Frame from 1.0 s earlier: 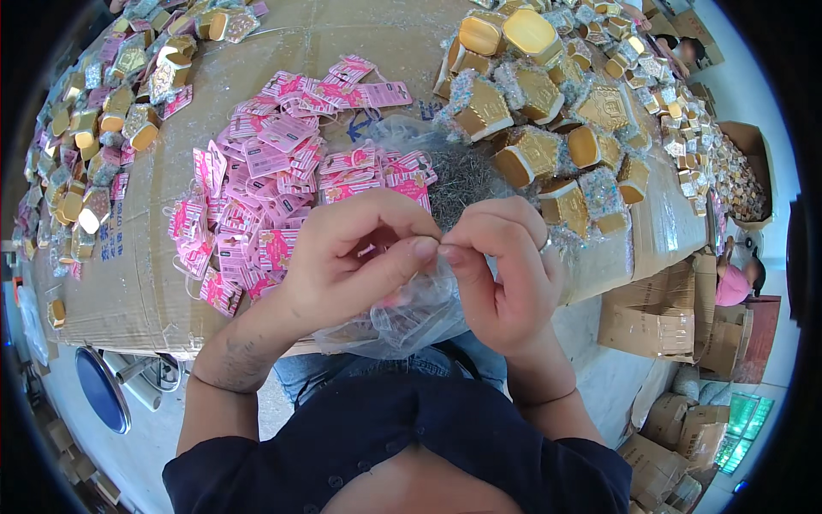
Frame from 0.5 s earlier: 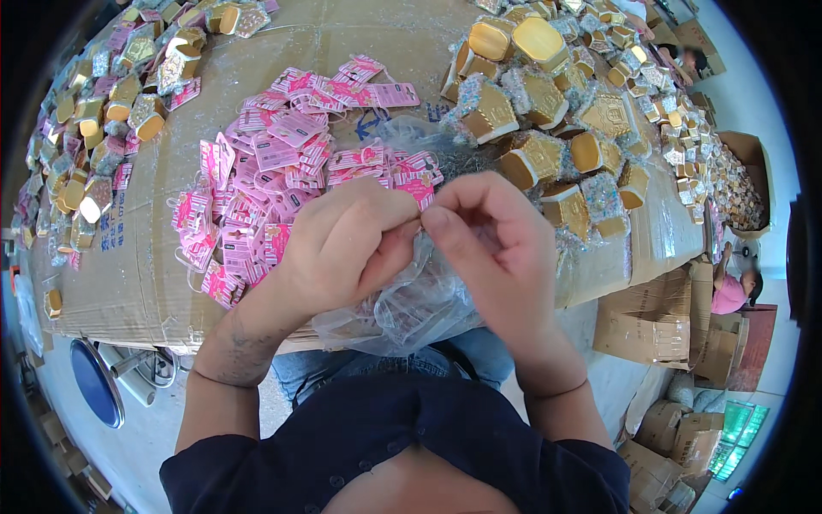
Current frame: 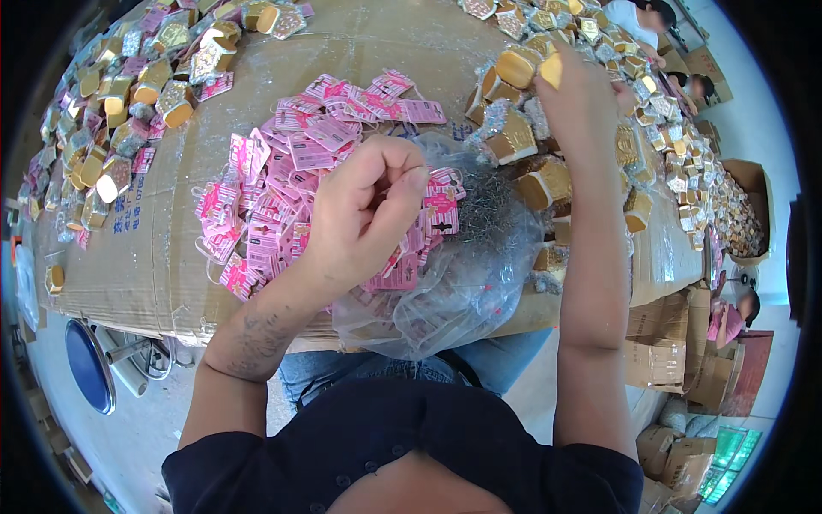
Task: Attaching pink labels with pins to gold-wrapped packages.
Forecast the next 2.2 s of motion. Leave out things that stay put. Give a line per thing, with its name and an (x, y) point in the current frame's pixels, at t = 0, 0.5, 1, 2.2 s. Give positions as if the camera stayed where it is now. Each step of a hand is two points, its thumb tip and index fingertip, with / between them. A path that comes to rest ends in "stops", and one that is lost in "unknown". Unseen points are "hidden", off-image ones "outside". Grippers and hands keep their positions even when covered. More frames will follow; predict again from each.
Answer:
gold house-shaped package with glitter roof: (554, 69) (496, 170) (497, 183) (519, 196)
left hand: (416, 181)/(414, 179) (435, 206)/(435, 198) (434, 212)/(439, 203) (437, 212)/(438, 213)
right hand: (539, 78)/(561, 45) (545, 136)/(507, 121) (537, 148)/(501, 135) (574, 183)/(560, 135)

